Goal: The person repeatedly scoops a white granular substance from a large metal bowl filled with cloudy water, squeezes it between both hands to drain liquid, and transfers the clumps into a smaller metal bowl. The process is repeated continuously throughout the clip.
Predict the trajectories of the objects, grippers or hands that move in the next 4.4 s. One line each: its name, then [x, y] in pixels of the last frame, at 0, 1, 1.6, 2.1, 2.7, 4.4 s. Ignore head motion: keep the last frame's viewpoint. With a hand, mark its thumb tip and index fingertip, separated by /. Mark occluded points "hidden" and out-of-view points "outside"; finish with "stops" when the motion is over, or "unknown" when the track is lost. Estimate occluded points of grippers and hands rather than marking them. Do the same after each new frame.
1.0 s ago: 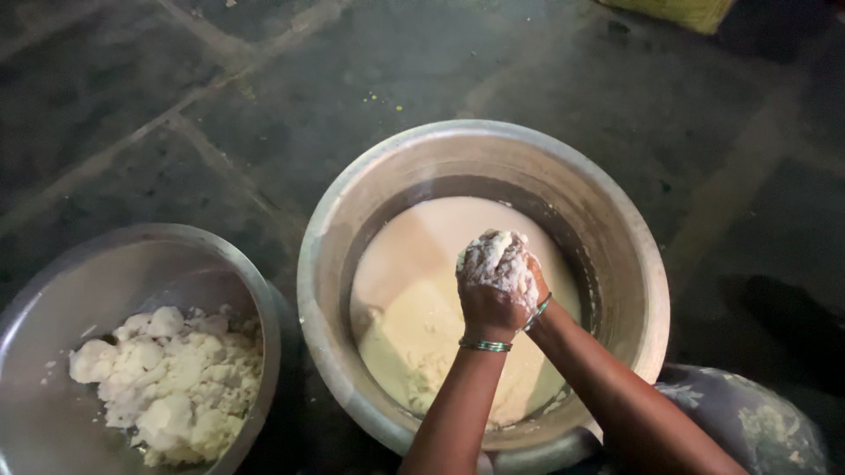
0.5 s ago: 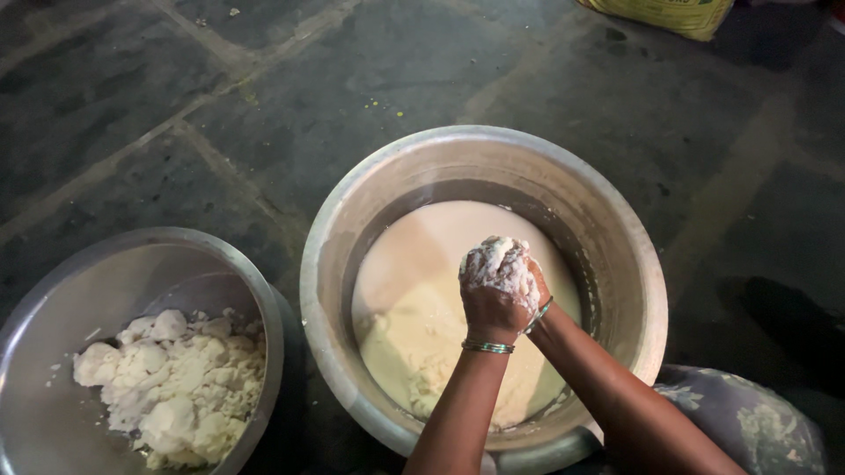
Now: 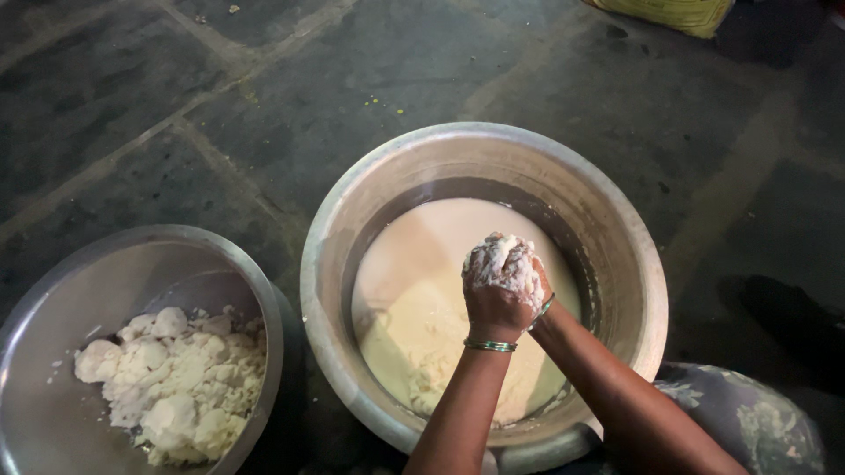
clump of white granular substance: [507, 267] [492, 256] [483, 257] [480, 257] [494, 270] hidden
left hand: [536, 267]/[530, 245] [496, 244]/[485, 224] [478, 238]/[478, 228] [470, 238]/[477, 226] [478, 235]/[464, 220] [488, 298]/[476, 290]
right hand: [511, 241]/[494, 236] [500, 224]/[474, 227] [486, 243]/[470, 230] [485, 242]/[471, 232] [494, 238]/[475, 233] [498, 240]/[497, 230]

